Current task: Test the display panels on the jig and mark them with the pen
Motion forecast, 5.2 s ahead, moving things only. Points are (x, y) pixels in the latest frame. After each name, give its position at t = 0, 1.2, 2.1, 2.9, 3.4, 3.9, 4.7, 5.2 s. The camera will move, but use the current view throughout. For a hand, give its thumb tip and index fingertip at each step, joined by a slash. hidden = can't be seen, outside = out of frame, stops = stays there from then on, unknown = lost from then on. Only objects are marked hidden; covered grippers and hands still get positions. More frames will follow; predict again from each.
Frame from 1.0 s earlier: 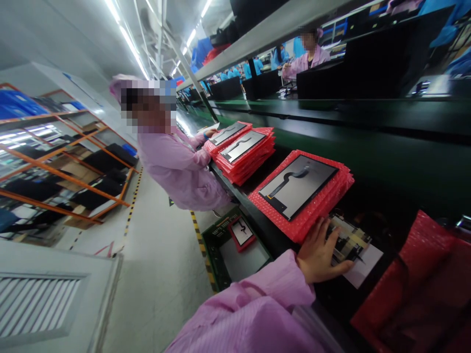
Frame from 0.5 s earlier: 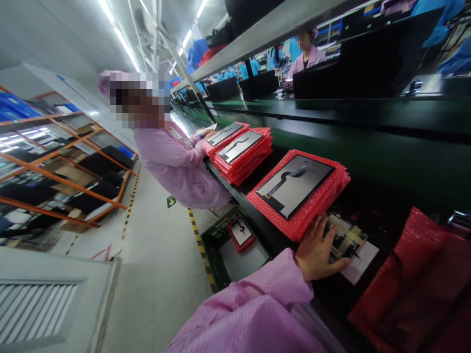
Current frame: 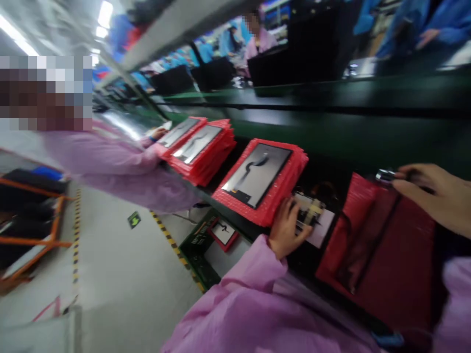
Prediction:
display panel with flex cable: (377, 235) (351, 232) (342, 216) (348, 214) (348, 212) (348, 212) (350, 213) (351, 215)
blue pen: hidden hidden (457, 194) (466, 196) outside outside (470, 221) (438, 297)
left hand: (310, 228)/(300, 205) (354, 204)/(353, 206) (323, 201)/(345, 193) (317, 208)/(324, 200) (319, 208)/(328, 206) (322, 204)/(329, 203) (318, 209)/(331, 203) (320, 196)/(332, 193)
right hand: (387, 181)/(399, 177) (458, 231)/(463, 217) (451, 201)/(439, 203) (453, 209)/(444, 213) outside (445, 199)/outside (435, 194)/(456, 195) (395, 261)/(405, 270)

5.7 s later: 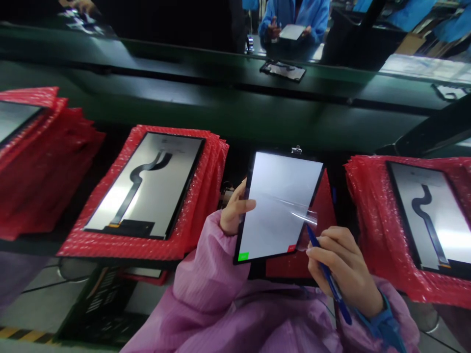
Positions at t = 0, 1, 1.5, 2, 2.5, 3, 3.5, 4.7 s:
display panel with flex cable: (277, 206) (277, 196) (280, 191) (277, 188) (278, 196) (271, 198) (273, 203) (269, 207)
blue pen: (328, 275) (304, 204) (305, 205) (306, 206) (308, 206) (312, 193) hidden (313, 202)
left hand: (254, 199)/(262, 185) (257, 208)/(267, 185) (256, 208)/(267, 186) (256, 206)/(267, 189) (256, 209)/(267, 189) (252, 198)/(262, 186) (251, 186)/(268, 177) (252, 188)/(271, 177)
right hand: (313, 251)/(308, 255) (275, 215)/(280, 202) unknown

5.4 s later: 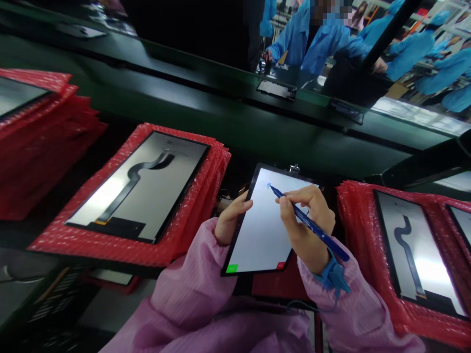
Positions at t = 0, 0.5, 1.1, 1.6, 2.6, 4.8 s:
display panel with flex cable: (266, 222) (266, 221) (266, 222) (266, 222) (268, 225) (298, 242)
blue pen: (309, 223) (309, 226) (315, 226) (314, 225) (331, 201) (384, 188)
left hand: (254, 201)/(269, 192) (253, 202)/(267, 193) (253, 201)/(269, 189) (254, 201)/(268, 192) (256, 194)/(264, 187) (306, 179)/(298, 186)
right hand: (282, 199)/(286, 205) (282, 202)/(286, 208) (288, 198)/(291, 207) (289, 198)/(292, 208) (325, 195)/(320, 188) (425, 158)/(362, 184)

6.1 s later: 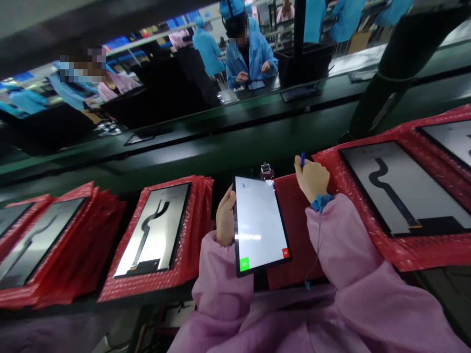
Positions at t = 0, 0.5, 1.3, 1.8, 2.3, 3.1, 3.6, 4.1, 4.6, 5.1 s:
display panel with flex cable: (260, 223) (254, 213) (255, 210) (255, 209) (255, 209) (255, 217) (264, 221) (272, 219) stops
blue pen: (302, 160) (304, 163) (308, 171) (318, 207) (322, 206) (316, 165) (261, 159) (263, 157) (269, 152) (270, 154)
left hand: (237, 187)/(241, 182) (222, 195)/(229, 184) (222, 197)/(227, 184) (223, 197)/(229, 183) (221, 197)/(226, 184) (227, 191)/(231, 180) (250, 178)/(251, 169) (242, 201)/(247, 192) (245, 249)/(241, 236) (248, 247)/(242, 233)

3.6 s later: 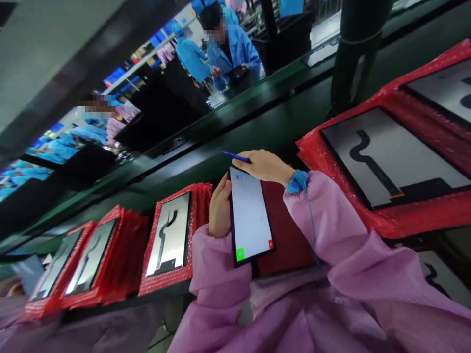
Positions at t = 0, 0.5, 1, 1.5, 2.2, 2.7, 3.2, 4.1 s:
display panel with flex cable: (250, 215) (258, 211) (260, 210) (263, 211) (279, 202) (282, 215) (277, 220) (277, 220)
blue pen: (238, 158) (240, 155) (253, 145) (257, 148) (298, 131) (295, 159) (250, 206) (253, 216)
left hand: (230, 178)/(233, 169) (225, 200)/(232, 191) (246, 241)/(242, 230) (249, 239)/(243, 228) (256, 249)/(250, 229) (255, 249)/(252, 229) (235, 232)/(236, 225) (242, 219)/(246, 219)
right hand: (231, 162)/(233, 164) (237, 161)/(244, 167) (242, 159)/(248, 164) (244, 159)/(250, 164) (278, 161)/(272, 156) (287, 178)/(283, 174) (245, 219)/(247, 217) (249, 220)/(251, 224)

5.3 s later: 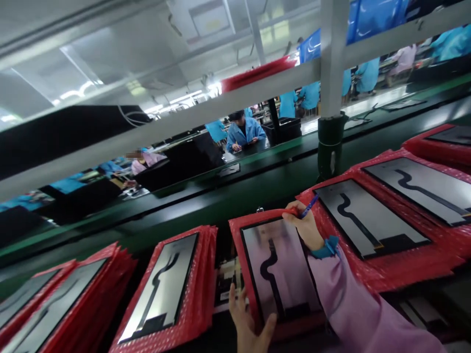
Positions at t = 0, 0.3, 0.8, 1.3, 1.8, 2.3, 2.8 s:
display panel with flex cable: (280, 270) (273, 246) (240, 22) hidden hidden hidden hidden
blue pen: (309, 206) (317, 202) (285, 215) (278, 213) (285, 219) (291, 226) (291, 226)
red bubble wrap sleeve: (276, 273) (263, 244) (234, 45) (257, 70) (257, 70) hidden hidden
right hand: (283, 213)/(287, 212) (313, 199)/(297, 195) (284, 211)/(274, 217) (278, 211)/(272, 218) (310, 288)/(297, 272) (248, 266)/(250, 260) (261, 259)/(258, 262)

